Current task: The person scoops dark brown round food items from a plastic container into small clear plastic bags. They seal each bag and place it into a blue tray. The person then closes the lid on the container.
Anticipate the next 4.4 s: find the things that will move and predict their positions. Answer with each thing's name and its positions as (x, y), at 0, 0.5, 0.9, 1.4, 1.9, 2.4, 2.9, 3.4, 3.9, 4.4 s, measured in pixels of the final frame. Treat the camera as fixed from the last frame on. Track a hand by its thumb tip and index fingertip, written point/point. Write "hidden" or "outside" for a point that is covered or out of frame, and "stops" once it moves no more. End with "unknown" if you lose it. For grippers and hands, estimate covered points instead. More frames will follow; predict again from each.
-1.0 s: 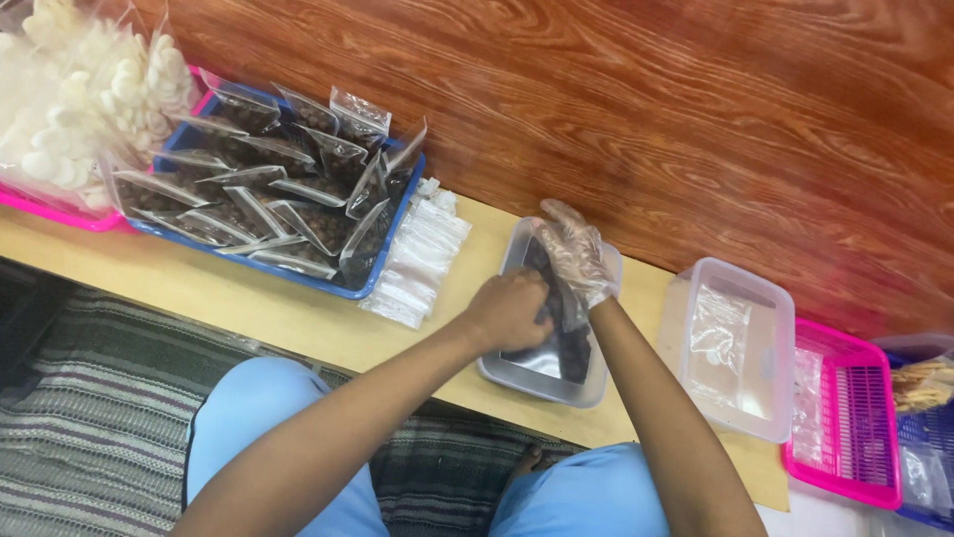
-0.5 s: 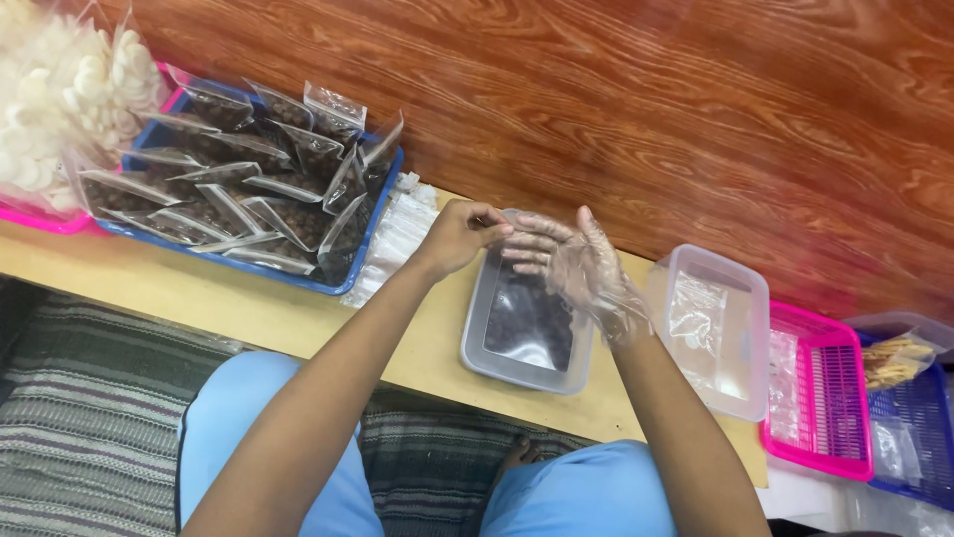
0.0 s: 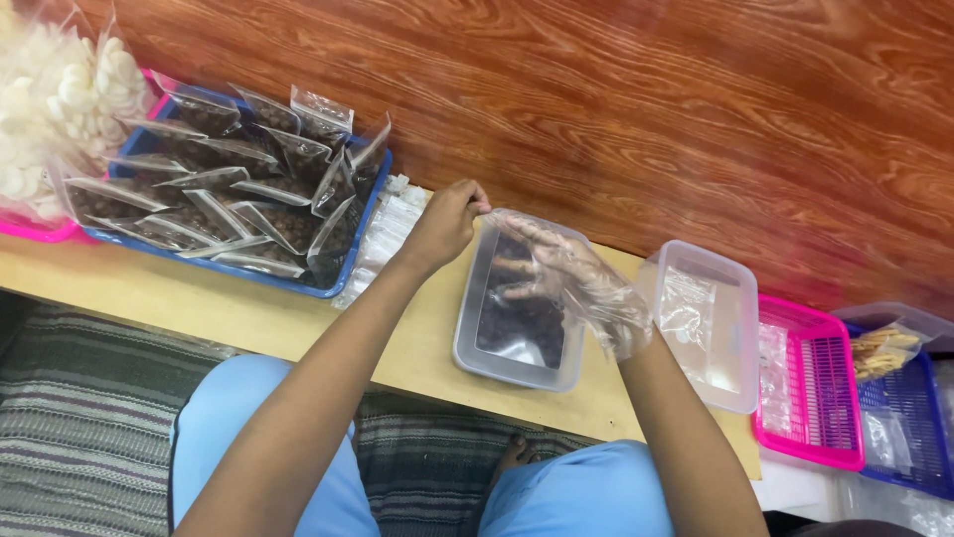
clear plastic glove: (574, 280) (584, 267) (573, 276) (575, 268) (570, 292) (554, 290) (535, 295) (554, 281) stops
left hand: (489, 202)/(483, 210) (502, 227)/(503, 230) (480, 207)/(478, 215) (495, 230)/(494, 229) (551, 258)/(561, 240) (531, 231)/(535, 215) (526, 213)/(526, 224) (491, 196)/(482, 218) (477, 198)/(478, 212) (486, 212)/(485, 215)
right hand: (539, 251)/(505, 218) (584, 204)/(525, 196) (571, 225)/(511, 196) (580, 213)/(527, 191) (535, 232)/(510, 227) (539, 228)/(484, 236) (536, 232)/(468, 253) (574, 221)/(491, 230) (586, 213)/(500, 220) (552, 225)/(502, 215)

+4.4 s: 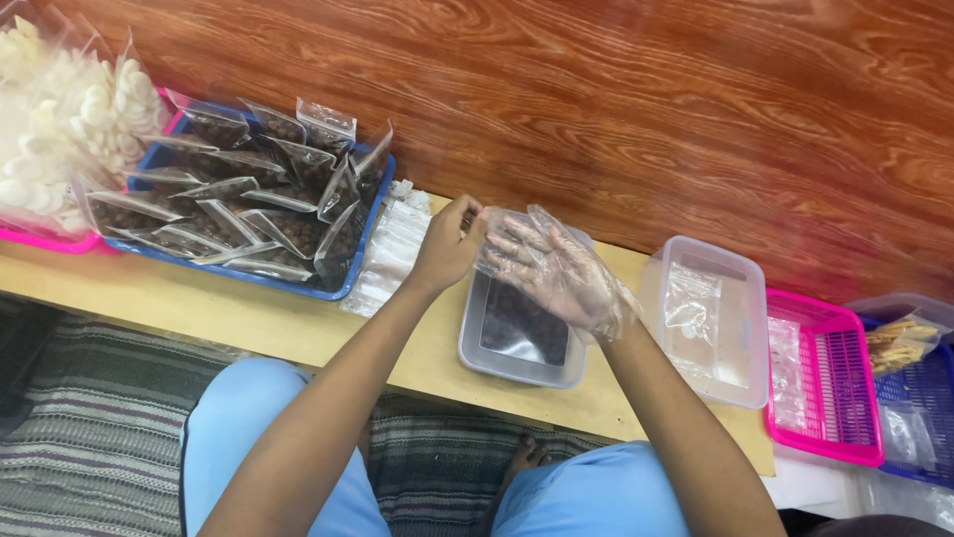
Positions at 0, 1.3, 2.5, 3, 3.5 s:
clear plastic glove: (558, 273) (548, 288) (550, 275) (532, 266) (522, 276)
left hand: (485, 214)/(485, 216) (520, 230)/(524, 235) (489, 217)/(476, 234) (471, 217)/(461, 235) (493, 220)/(471, 231)
right hand: (549, 224)/(501, 216) (521, 242)/(486, 244) (570, 251)/(521, 244) (610, 278)/(598, 283) (562, 311)/(559, 267)

